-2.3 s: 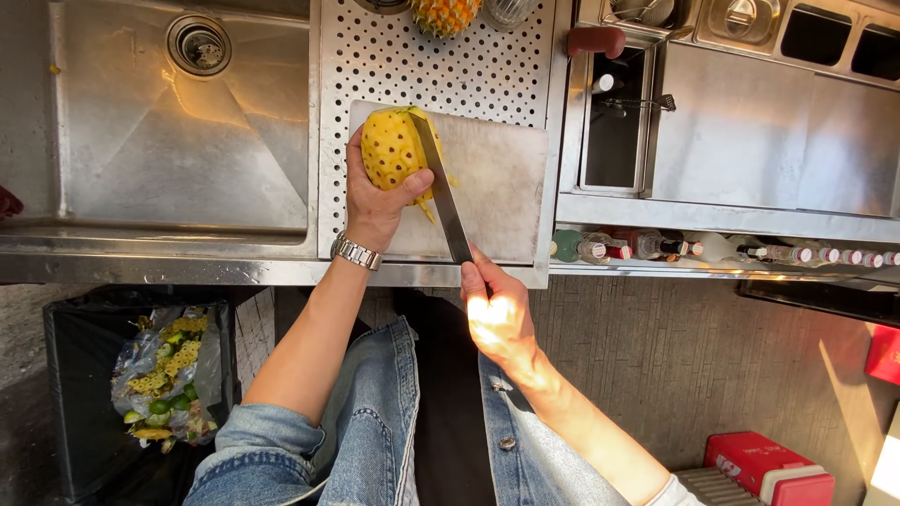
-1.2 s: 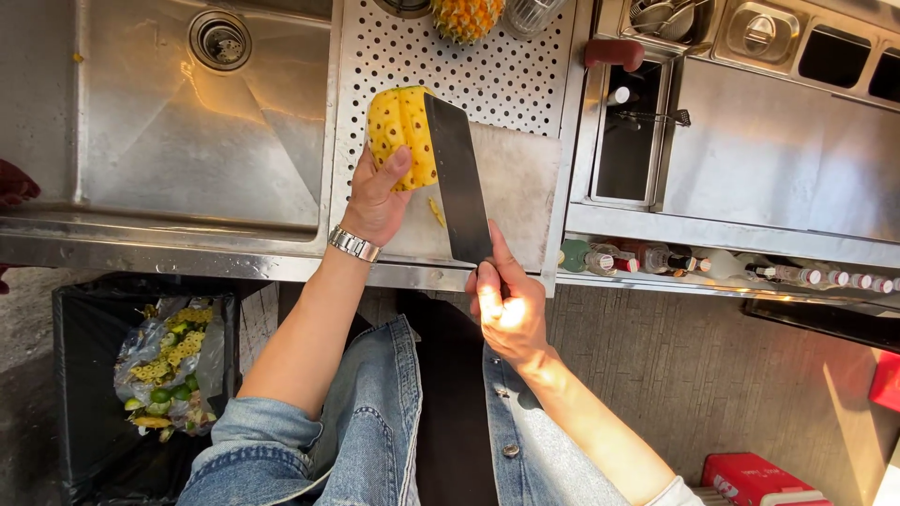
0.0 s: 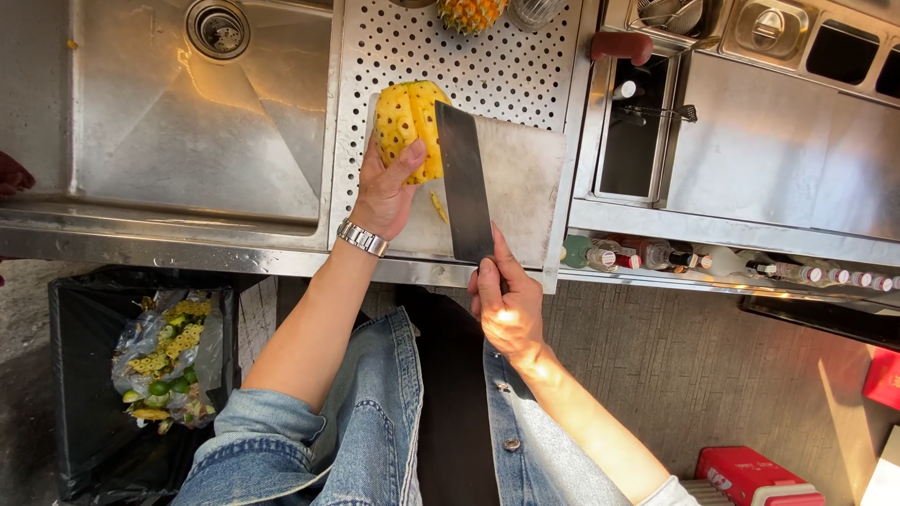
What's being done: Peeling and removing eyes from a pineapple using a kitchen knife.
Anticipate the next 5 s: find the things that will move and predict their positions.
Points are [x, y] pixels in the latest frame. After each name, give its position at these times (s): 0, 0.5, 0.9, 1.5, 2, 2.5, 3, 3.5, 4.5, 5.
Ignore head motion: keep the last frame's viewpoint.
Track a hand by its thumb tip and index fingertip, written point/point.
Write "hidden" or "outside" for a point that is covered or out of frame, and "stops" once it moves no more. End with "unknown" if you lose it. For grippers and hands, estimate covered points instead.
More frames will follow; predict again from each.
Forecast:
peeled yellow pineapple: [412, 131] [416, 146] [422, 150] [418, 163] [417, 160] [422, 170] [424, 175] [422, 173] [413, 178] [413, 175]
wide-bladed kitchen knife: [465, 194] [463, 160] [498, 179] [472, 185] [470, 192] [473, 181] [471, 145] [467, 170] [464, 205] [463, 208]
left hand: [420, 150]/[405, 111] [431, 166]/[412, 129] [431, 168]/[414, 129] [434, 187]/[407, 135] [436, 185]/[408, 136] [442, 193]/[412, 141] [445, 200]/[407, 143] [444, 193]/[410, 143] [431, 208]/[401, 141] [430, 206]/[399, 141]
right hand: [481, 265]/[487, 225] [479, 232]/[487, 192] [497, 251]/[511, 213] [492, 254]/[492, 217] [490, 257]/[490, 222] [488, 248]/[491, 214] [484, 212]/[487, 175] [485, 233]/[488, 199] [487, 268]/[488, 237] [486, 270]/[488, 238]

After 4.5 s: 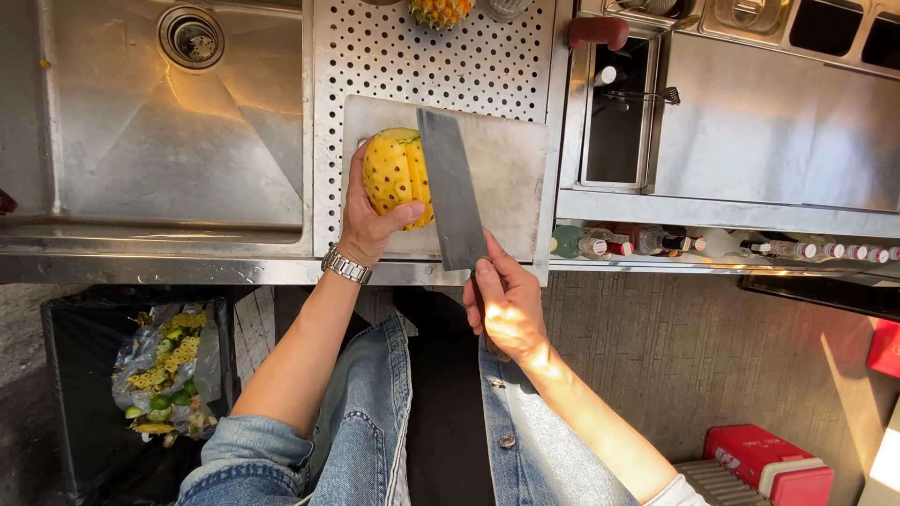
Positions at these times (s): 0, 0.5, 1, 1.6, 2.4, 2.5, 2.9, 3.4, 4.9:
peeled yellow pineapple: [399, 177] [399, 174] [406, 187] [415, 195] [400, 180] [411, 185] [394, 174] stops
wide-bladed kitchen knife: [453, 201] [452, 204] [453, 160] [457, 142] [484, 190] [461, 183] [455, 204] [450, 213] [448, 186]
left hand: [419, 207]/[385, 140] [418, 205]/[383, 139] [428, 218]/[393, 148] [435, 224]/[403, 155] [412, 205]/[382, 143] [422, 212]/[389, 146] [403, 196]/[380, 152] [407, 191]/[385, 145] [416, 197]/[384, 146]
right hand: [480, 265]/[480, 232] [479, 267]/[479, 233] [474, 227]/[475, 190] [475, 205]/[473, 166] [493, 251]/[499, 214] [475, 243]/[484, 207] [478, 269]/[480, 232] [478, 272]/[477, 240] [474, 244]/[473, 214]

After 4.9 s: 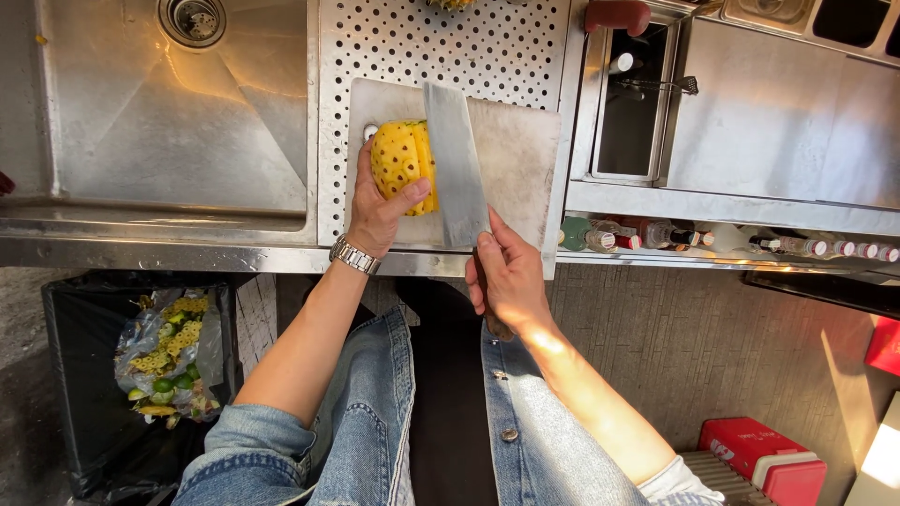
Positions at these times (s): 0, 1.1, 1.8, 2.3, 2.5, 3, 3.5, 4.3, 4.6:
peeled yellow pineapple: [405, 166] [402, 160] [402, 162] [395, 143] [398, 137] [397, 138] [398, 137] [409, 142] [413, 143]
wide-bladed kitchen knife: [457, 177] [455, 188] [490, 194] [459, 207] [444, 203] [449, 199] [451, 197] [454, 156] [457, 156]
left hand: [424, 187]/[392, 134] [424, 177]/[387, 129] [415, 181]/[385, 131] [403, 167]/[383, 129] [415, 165]/[387, 120] [425, 165]/[386, 120] [428, 163]/[381, 120] [446, 175]/[387, 114] [448, 180]/[393, 112]
right hand: [482, 237]/[481, 206] [482, 244]/[477, 211] [509, 250]/[506, 217] [481, 279]/[485, 245] [473, 279]/[474, 245] [472, 277]/[477, 242] [471, 275]/[477, 241] [468, 240]/[478, 205] [469, 238]/[479, 206]

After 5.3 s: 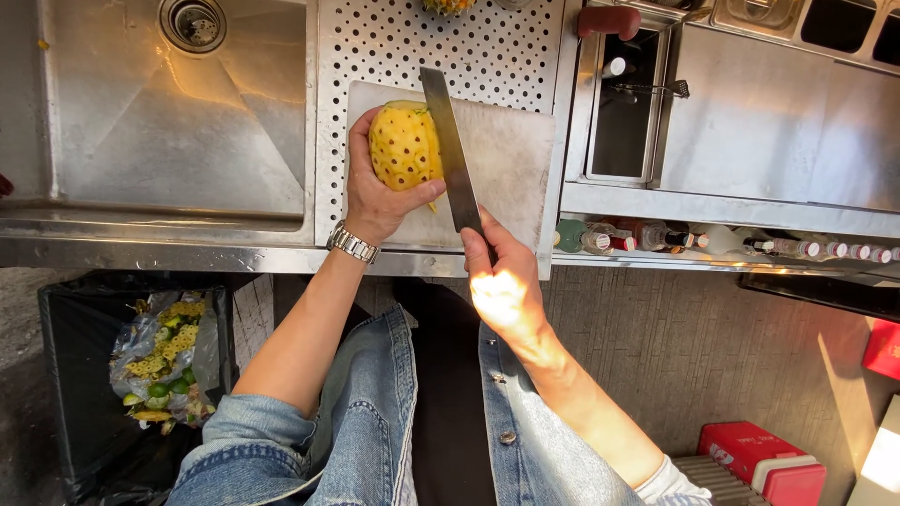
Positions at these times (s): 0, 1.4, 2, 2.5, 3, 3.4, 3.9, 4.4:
peeled yellow pineapple: [406, 148] [398, 124] [378, 90] [391, 113] [397, 117] [406, 131] [411, 146] [384, 120]
wide-bladed kitchen knife: [453, 160] [446, 161] [484, 210] [453, 170] [457, 183] [461, 162] [458, 141] [444, 209]
left hand: [442, 186]/[387, 113] [433, 150]/[376, 98] [375, 120]/[369, 79] [395, 138]/[390, 102] [403, 142]/[388, 103] [419, 155]/[399, 113] [427, 170]/[405, 125] [400, 141]/[375, 103]
right hand: [466, 232]/[469, 198] [457, 235]/[466, 209] [496, 286]/[495, 259] [470, 248]/[480, 200] [472, 254]/[483, 212] [473, 237]/[486, 195] [472, 217]/[483, 171] [465, 273]/[471, 233]

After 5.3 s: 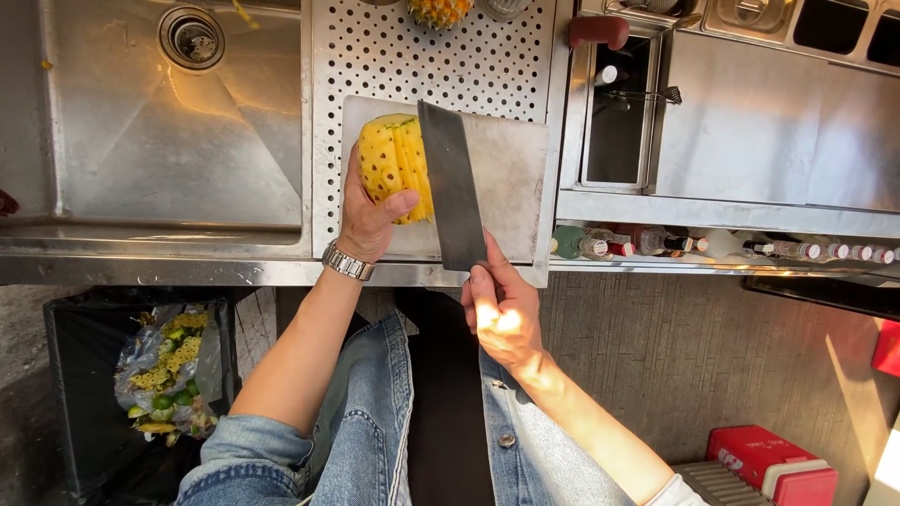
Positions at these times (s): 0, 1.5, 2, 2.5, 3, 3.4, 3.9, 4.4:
peeled yellow pineapple: [395, 167] [411, 184] [409, 186] [397, 178] [398, 177] [403, 184] [398, 184] [412, 195]
wide-bladed kitchen knife: [454, 197] [460, 170] [459, 172] [464, 202] [457, 199] [461, 193] [452, 187] [458, 147]
left hand: [413, 197]/[390, 133] [434, 212]/[397, 146] [433, 212]/[396, 148] [417, 205]/[379, 140] [423, 208]/[383, 136] [428, 217]/[390, 143] [423, 216]/[388, 145] [435, 225]/[400, 153]
right hand: [472, 273]/[479, 232] [474, 239]/[479, 198] [479, 241]/[484, 201] [487, 273]/[491, 237] [480, 265]/[483, 230] [482, 257]/[482, 223] [474, 252]/[476, 215] [475, 211]/[477, 174]

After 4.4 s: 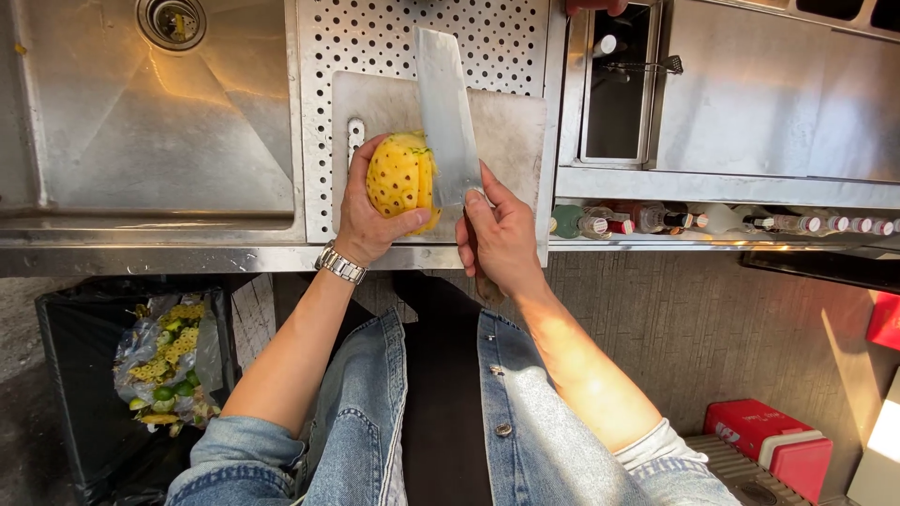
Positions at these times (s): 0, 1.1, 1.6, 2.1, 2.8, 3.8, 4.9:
peeled yellow pineapple: [404, 183] [390, 136] [387, 136] [387, 137] [386, 139] [398, 145] [390, 147]
wide-bladed kitchen knife: [450, 132] [444, 177] [439, 184] [441, 179] [442, 182] [444, 142] [434, 160]
left hand: [427, 213]/[391, 139] [407, 163]/[385, 119] [411, 161]/[379, 121] [413, 160]/[379, 119] [416, 161]/[376, 119] [435, 174]/[379, 115] [425, 175]/[368, 115]
right hand: [469, 198]/[470, 160] [468, 256]/[472, 224] [464, 262]/[467, 229] [466, 258]/[470, 226] [465, 257]/[468, 224] [463, 223]/[467, 196] [455, 227]/[454, 202]

